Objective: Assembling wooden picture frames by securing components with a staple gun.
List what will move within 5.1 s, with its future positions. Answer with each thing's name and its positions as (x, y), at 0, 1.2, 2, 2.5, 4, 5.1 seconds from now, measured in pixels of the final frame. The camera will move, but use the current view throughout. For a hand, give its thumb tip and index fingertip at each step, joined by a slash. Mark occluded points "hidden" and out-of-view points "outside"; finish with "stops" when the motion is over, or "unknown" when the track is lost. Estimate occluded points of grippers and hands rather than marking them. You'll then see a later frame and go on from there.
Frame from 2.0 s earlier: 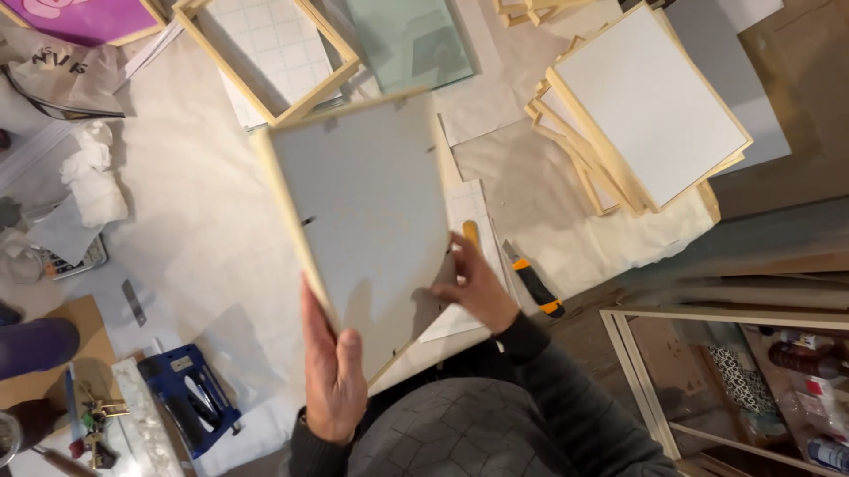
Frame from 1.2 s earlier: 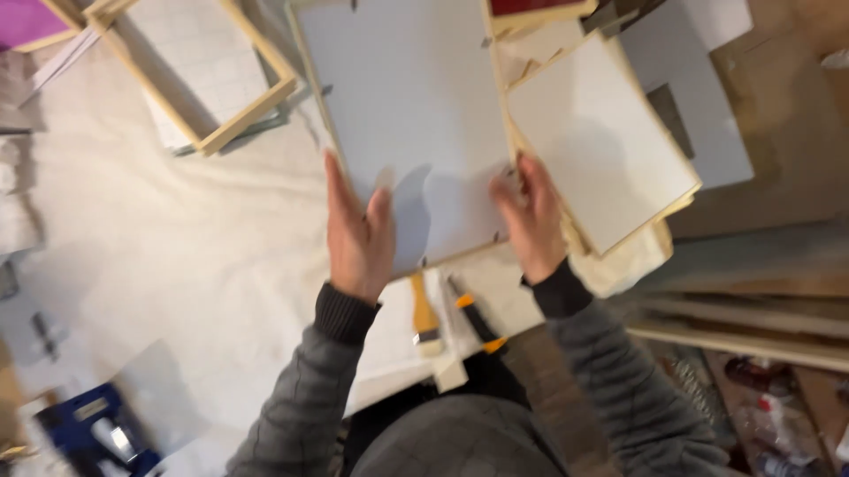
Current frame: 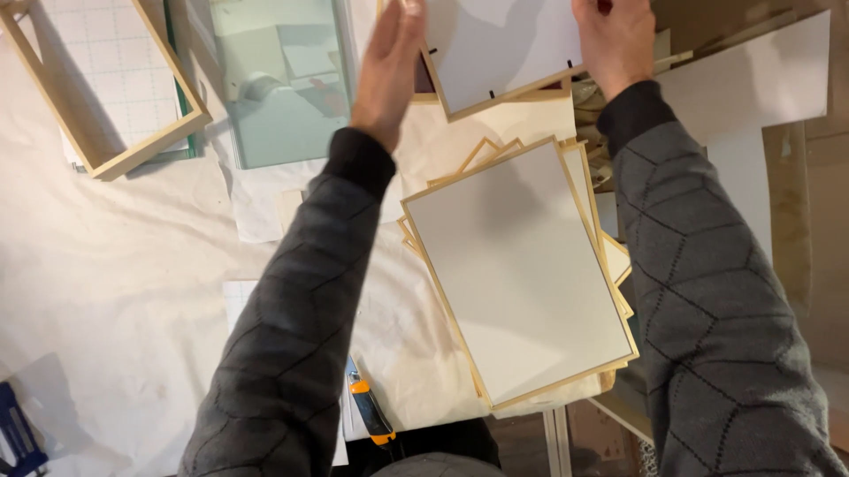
wooden picture frame with white backing: (501, 40) (480, 98) hidden hidden hidden hidden
wooden picture frame with white backing: (520, 272) (531, 269) (204, 357) (160, 373) stops
blue staple gun: (13, 431) (13, 431) (13, 431) (13, 431) (139, 382) (185, 415)
wooden block with a whitish face: (7, 458) (7, 458) (7, 458) (7, 458) (7, 458) (114, 297)
left hand: (414, 13)/outside (465, 361)/(456, 340) (168, 415)/(166, 396) (102, 446)/(88, 430) (89, 341)/(68, 329) (122, 306)/(117, 287)
right hand: outside/(592, 5) (655, 356)/(652, 334) (258, 425)/(274, 392) (200, 421)/(212, 400) (117, 397)/(147, 379) (157, 426)/(185, 414)

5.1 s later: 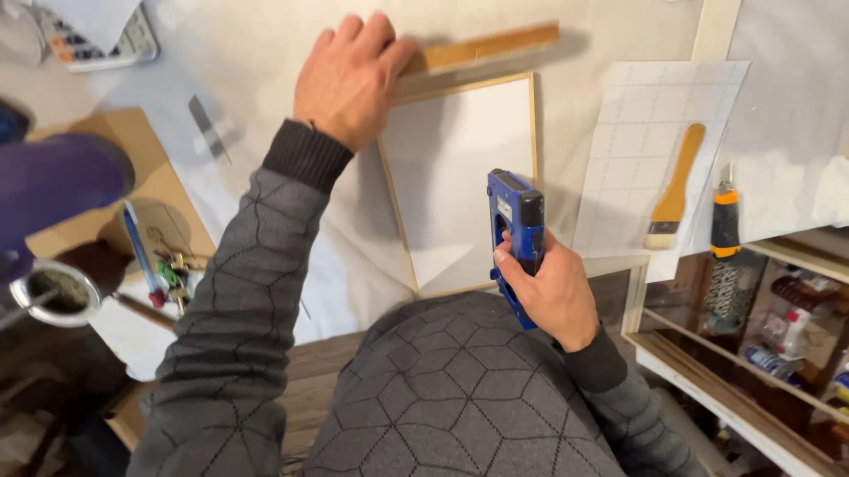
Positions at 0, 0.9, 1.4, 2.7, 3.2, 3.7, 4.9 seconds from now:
blue staple gun: (517, 241) (505, 184) (503, 176) (434, 197) (434, 191) stops
wooden block with a whitish face: (444, 57) (423, 100) (418, 99) (399, 100) (396, 98) (394, 93) (359, 170)
left hand: (392, 83)/(405, 47) (468, 105)/(475, 83) (464, 96)/(469, 84) (392, 109)/(401, 93) (387, 107)/(393, 99) (386, 105)/(390, 98) (395, 203)/(349, 167)
right hand: (499, 252)/(508, 240) (485, 187)/(500, 186) (482, 178)/(499, 183) (412, 202)/(425, 193) (410, 195)/(424, 191) (410, 190)/(426, 190) (438, 207)/(456, 194)

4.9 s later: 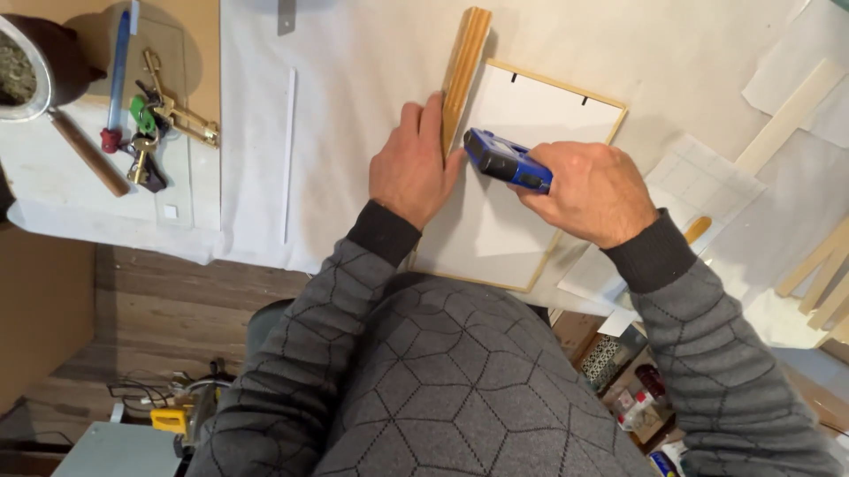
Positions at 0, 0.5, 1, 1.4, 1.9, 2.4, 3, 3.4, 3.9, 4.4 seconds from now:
blue staple gun: (515, 164) (513, 156) (513, 156) (517, 172) (484, 242) (480, 238) (497, 247) (530, 269) (487, 249) (532, 206)
wooden block with a whitish face: (454, 103) (456, 106) (460, 103) (452, 133) (444, 158) (447, 149) (419, 139) (700, 243) (609, 201) (577, 201)
left hand: (460, 157)/(433, 94) (460, 150)/(442, 110) (461, 150)/(443, 110) (455, 176)/(433, 145) (437, 225)/(417, 196) (437, 226)/(419, 198) (424, 209)/(403, 190) (520, 305)/(507, 296) (478, 259)/(480, 241) (520, 226)/(523, 196)
right hand: (518, 183)/(540, 178) (519, 176)/(545, 168) (527, 176)/(547, 176) (520, 194)/(545, 188) (484, 261)/(506, 248) (484, 256)/(505, 246) (493, 270)/(517, 218) (734, 232)/(689, 174) (583, 209)/(613, 220) (563, 193)/(599, 192)

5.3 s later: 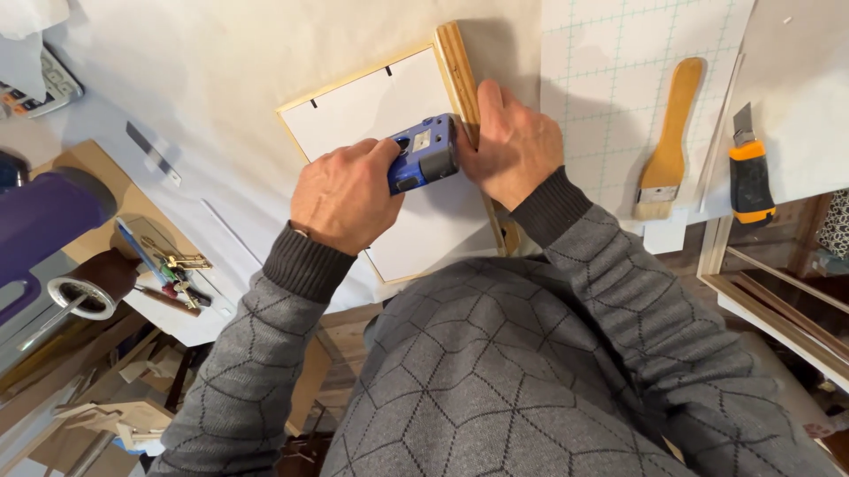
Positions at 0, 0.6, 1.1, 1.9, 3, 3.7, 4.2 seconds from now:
blue staple gun: (414, 158) (415, 155) (422, 233) (442, 239) (439, 233) (290, 287) (249, 322)
wooden block with a whitish face: (475, 133) (478, 137) (474, 143) (474, 151) (478, 147) (527, 268) (459, 251)
left hand: (391, 179)/(388, 161) (397, 180)/(386, 174) (400, 256)/(397, 243) (424, 260)/(417, 245) (424, 256)/(412, 246) (326, 301)/(318, 292) (290, 332)/(273, 326)
right hand: (466, 124)/(488, 111) (468, 128)/(491, 114) (483, 216)/(507, 198) (479, 207)/(503, 194) (480, 203)/(507, 188) (507, 277)/(490, 282) (439, 251)/(428, 280)

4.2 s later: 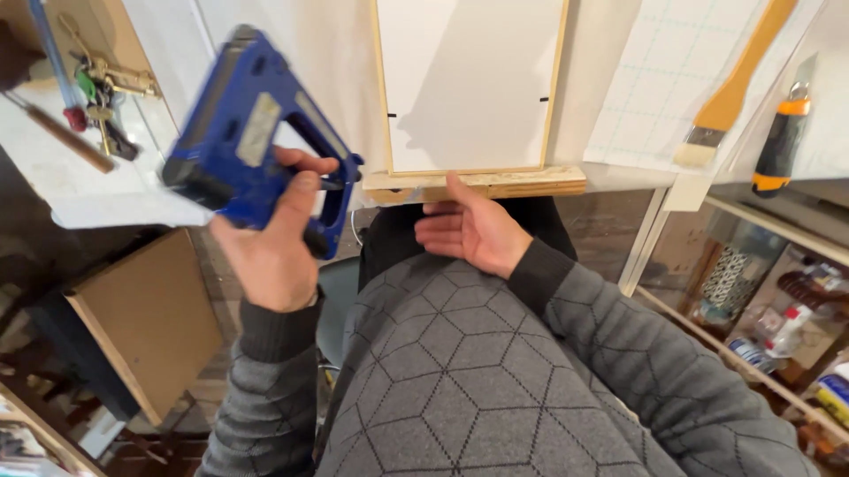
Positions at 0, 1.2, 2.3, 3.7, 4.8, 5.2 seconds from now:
blue staple gun: (263, 143) (458, 76) (453, 70) (502, 73) (501, 69) (509, 39)
wooden block with a whitish face: (475, 186) (474, 173) (475, 170) (448, 162) (450, 162) (452, 171)
left hand: (307, 177)/(291, 160) (418, 184)/(408, 156) (417, 171)/(413, 154) (457, 172)/(452, 158) (459, 174)/(455, 158) (455, 180)/(452, 170)
right hand: (457, 177)/(429, 210) (459, 117)/(443, 100) (456, 123)/(449, 89) (511, 126)/(501, 90) (513, 121)/(509, 76) (525, 70)/(513, 20)

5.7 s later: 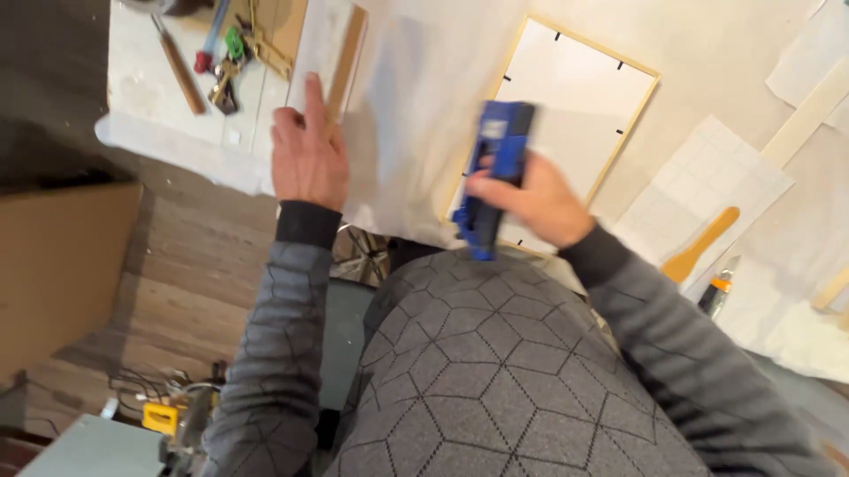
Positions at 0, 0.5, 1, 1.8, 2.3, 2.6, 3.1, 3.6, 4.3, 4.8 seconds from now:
wooden picture frame with white backing: (557, 133) (557, 133) (557, 133) (514, 141) (508, 128) (593, 151) stops
blue staple gun: (494, 179) (391, 163) (378, 152) stops
wooden block with a whitish face: (329, 77) (307, 64) (291, 97) (291, 97) (291, 97) (291, 97) (291, 97) (291, 97) (291, 97) hidden
orange and black utility knife: (718, 289) (718, 289) (718, 289) (718, 289) (718, 289) (719, 325) (696, 329) (706, 300) (687, 268) (686, 241)
flat brush with wooden handle: (696, 248) (696, 248) (696, 248) (696, 248) (696, 248) (696, 248) (696, 248) (705, 275) (671, 139) outside
white grid paper sheet: (692, 209) (692, 209) (692, 209) (692, 209) (692, 209) (692, 209) (685, 252) (700, 251) (729, 122) outside
left hand: (333, 130)/(308, 76) (329, 110)/(293, 53) (459, 177)/(454, 134) (436, 129)/(423, 112) (459, 142)/(434, 101) (577, 210)/(571, 189) (649, 261)/(626, 242) (652, 254)/(638, 239) (651, 152)/(641, 148) outside
right hand: (477, 186)/(484, 167) (368, 163)/(408, 144) (567, 204)/(576, 196) (545, 207)/(565, 176) (665, 263)/(670, 260) (705, 331)/(743, 334) (690, 325)/(690, 333) (683, 296)/(717, 296) (690, 260)/(678, 250) (694, 239)/(687, 228)

